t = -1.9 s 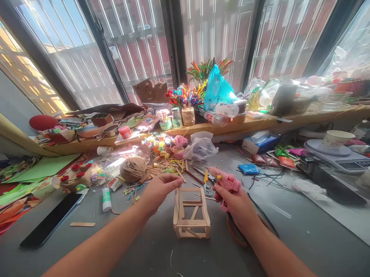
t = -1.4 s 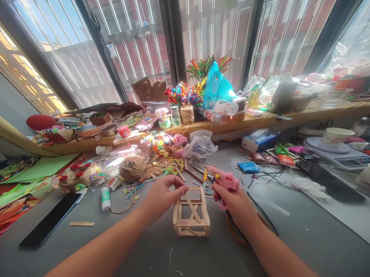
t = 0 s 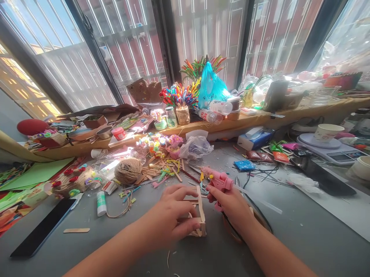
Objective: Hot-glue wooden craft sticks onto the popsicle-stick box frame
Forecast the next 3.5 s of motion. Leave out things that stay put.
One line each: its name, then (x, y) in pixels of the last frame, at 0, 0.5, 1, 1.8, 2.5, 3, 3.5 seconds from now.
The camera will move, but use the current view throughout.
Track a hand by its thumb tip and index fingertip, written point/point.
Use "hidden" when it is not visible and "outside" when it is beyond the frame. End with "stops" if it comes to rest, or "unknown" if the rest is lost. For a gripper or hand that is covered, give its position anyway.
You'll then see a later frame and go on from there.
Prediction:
popsicle-stick box frame: (195, 212) (196, 206) (189, 198) stops
left hand: (198, 225)/(196, 228) (201, 223)/(195, 226) (184, 216)/(185, 213) (183, 219)/(184, 214) stops
right hand: (205, 186)/(207, 188) (204, 186)/(206, 186) (201, 191)/(202, 173) (201, 193)/(202, 179) (201, 190)/(202, 172) stops

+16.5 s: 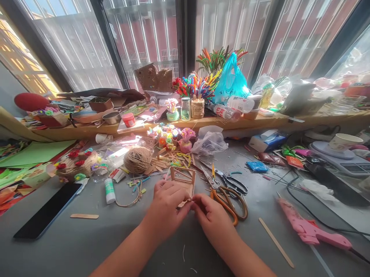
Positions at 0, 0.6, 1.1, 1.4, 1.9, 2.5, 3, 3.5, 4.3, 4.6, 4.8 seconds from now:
popsicle-stick box frame: (183, 185) (186, 187) (185, 188) (185, 188) (187, 189) (185, 191) (184, 195) (188, 195) (191, 198) stops
left hand: (190, 201)/(189, 206) (184, 203)/(185, 207) (186, 207)/(186, 205) (185, 207)/(186, 210) (186, 210)/(182, 202) (189, 212)/(184, 209) (181, 219)/(178, 228) (183, 220)/(181, 225) (191, 224)/(176, 191) (193, 221)/(189, 209) (194, 223)/(188, 212)
right hand: (191, 203)/(189, 207) (190, 208)/(187, 212) (189, 210)/(185, 213) (190, 209)/(186, 215) (193, 209)/(189, 213) (193, 212)/(188, 214) (195, 226)/(189, 231) (198, 225)/(192, 231) (198, 222)/(193, 221) (197, 221)/(191, 217) (197, 219)/(192, 220)

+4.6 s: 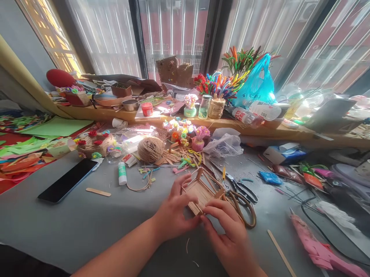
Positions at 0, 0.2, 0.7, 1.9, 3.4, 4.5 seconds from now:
popsicle-stick box frame: (202, 191) (202, 192) (202, 192) (201, 196) (212, 204) (205, 203)
left hand: (201, 217)/(198, 204) (201, 218)/(197, 206) (201, 218)/(196, 206) (205, 224)/(207, 227) (206, 227)/(213, 234) (204, 234)/(210, 241)
right hand: (207, 217)/(202, 212) (207, 215)/(202, 215) (206, 215)/(203, 218) (224, 237)/(219, 251) (237, 257)/(219, 246) (222, 240)/(210, 234)

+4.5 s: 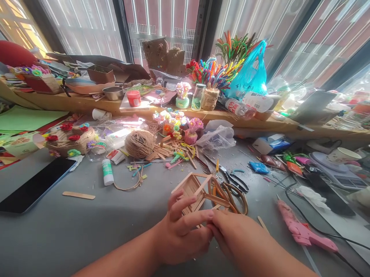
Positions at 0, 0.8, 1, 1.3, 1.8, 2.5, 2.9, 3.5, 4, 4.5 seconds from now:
popsicle-stick box frame: (200, 199) (201, 194) (202, 190) (201, 190) (202, 190) (202, 190) (201, 191) (202, 186) (197, 188) (200, 186)
left hand: (200, 231)/(207, 238) (199, 212)/(200, 214) (202, 212)/(202, 210) (199, 214)/(200, 212) (201, 217)/(202, 209) (202, 212)/(202, 213) (196, 210)/(197, 210) (197, 206)/(197, 204) (200, 213)/(181, 172) (199, 210)/(192, 193)
right hand: (218, 233)/(206, 228) (231, 210)/(217, 209) (217, 216)/(199, 209) (208, 213)/(200, 219) (207, 212)/(203, 220) (216, 210)/(206, 206) (232, 207)/(230, 196) (205, 213)/(198, 204) (202, 207)/(199, 214) (198, 205)/(195, 214)

